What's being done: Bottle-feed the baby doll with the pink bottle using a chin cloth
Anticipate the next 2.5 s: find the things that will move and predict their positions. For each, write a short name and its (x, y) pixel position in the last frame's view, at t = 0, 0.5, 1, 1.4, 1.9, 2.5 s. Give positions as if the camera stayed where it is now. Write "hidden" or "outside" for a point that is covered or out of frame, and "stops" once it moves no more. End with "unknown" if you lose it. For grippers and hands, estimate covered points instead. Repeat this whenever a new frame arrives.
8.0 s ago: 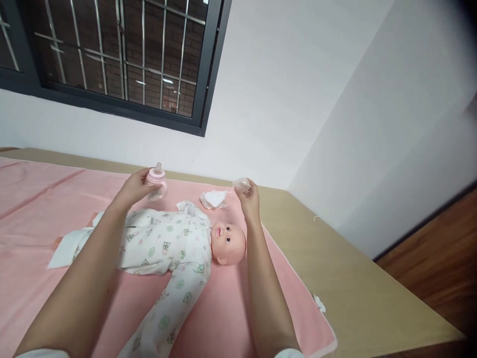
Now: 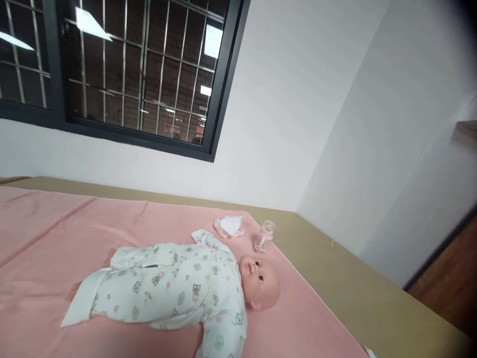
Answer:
pink baby bottle: (264, 239) (264, 239) (264, 239) (264, 239) (259, 233) (249, 223)
clear bottle cap: (268, 228) (268, 228) (268, 228) (268, 228) (266, 221) (260, 209)

